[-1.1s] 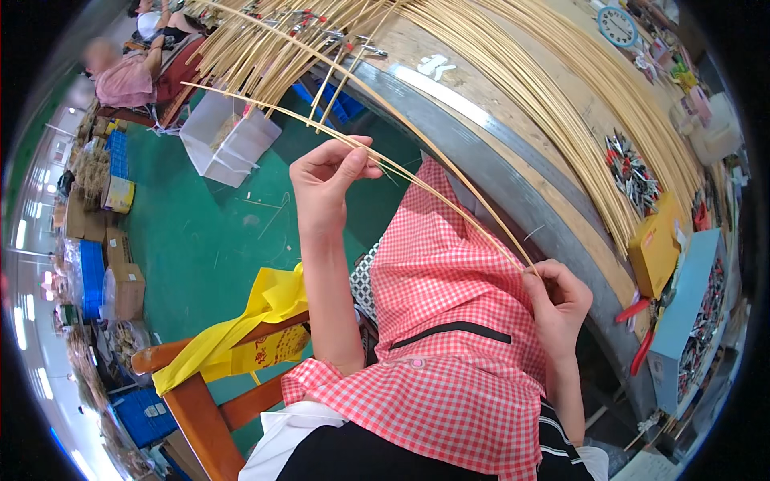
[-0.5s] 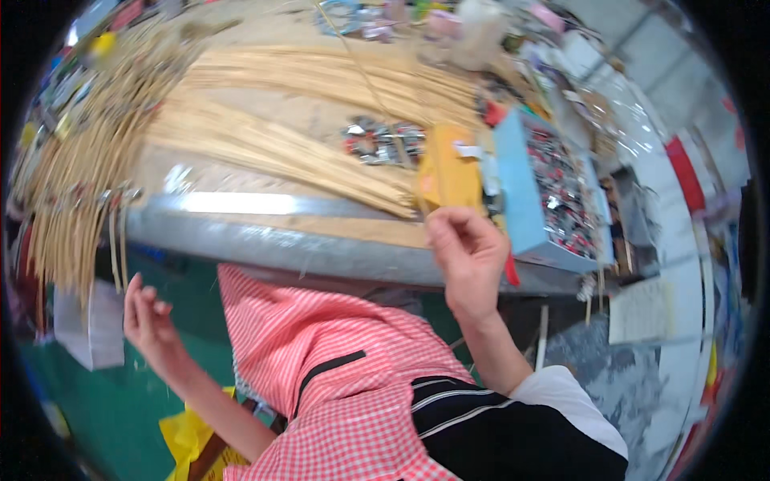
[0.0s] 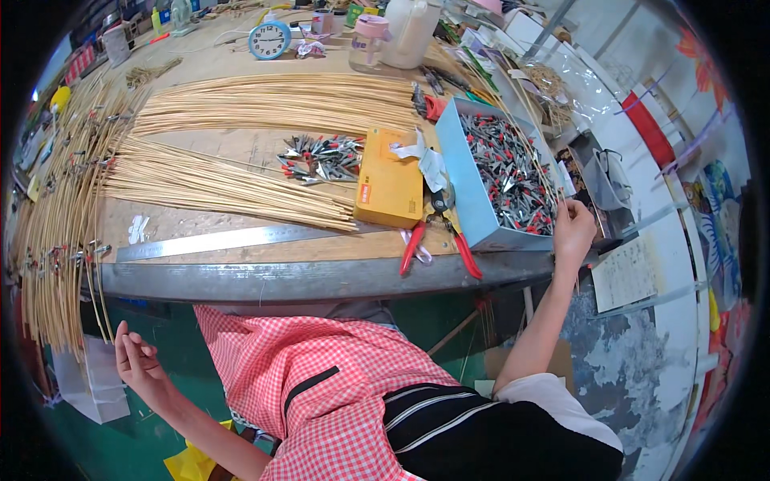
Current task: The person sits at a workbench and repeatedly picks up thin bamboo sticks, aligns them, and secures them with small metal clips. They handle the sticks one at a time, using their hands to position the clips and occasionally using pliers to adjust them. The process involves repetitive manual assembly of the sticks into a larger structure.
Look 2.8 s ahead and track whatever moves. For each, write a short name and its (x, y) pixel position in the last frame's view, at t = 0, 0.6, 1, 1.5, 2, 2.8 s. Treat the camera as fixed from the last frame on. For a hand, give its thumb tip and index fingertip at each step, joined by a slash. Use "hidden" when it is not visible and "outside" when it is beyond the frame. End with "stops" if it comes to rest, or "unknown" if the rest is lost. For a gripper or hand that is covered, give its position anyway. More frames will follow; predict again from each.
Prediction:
pair of thin bamboo sticks: (520, 118) (464, 165) (464, 165) hidden hidden hidden
thin bamboo stick: hidden hidden (175, 347) (118, 353) (124, 345) (148, 332)
left hand: (124, 339)/(119, 321) (133, 335)/(129, 312) (117, 360)/(115, 342) (118, 348)/(121, 333) (127, 340)/(132, 326) (158, 329)/(161, 311)
right hand: (564, 203)/(566, 204) (337, 289)/(324, 274) (273, 211)/(266, 199) (343, 113)/(345, 109) (307, 172)/(303, 167) (286, 320)/(276, 314)

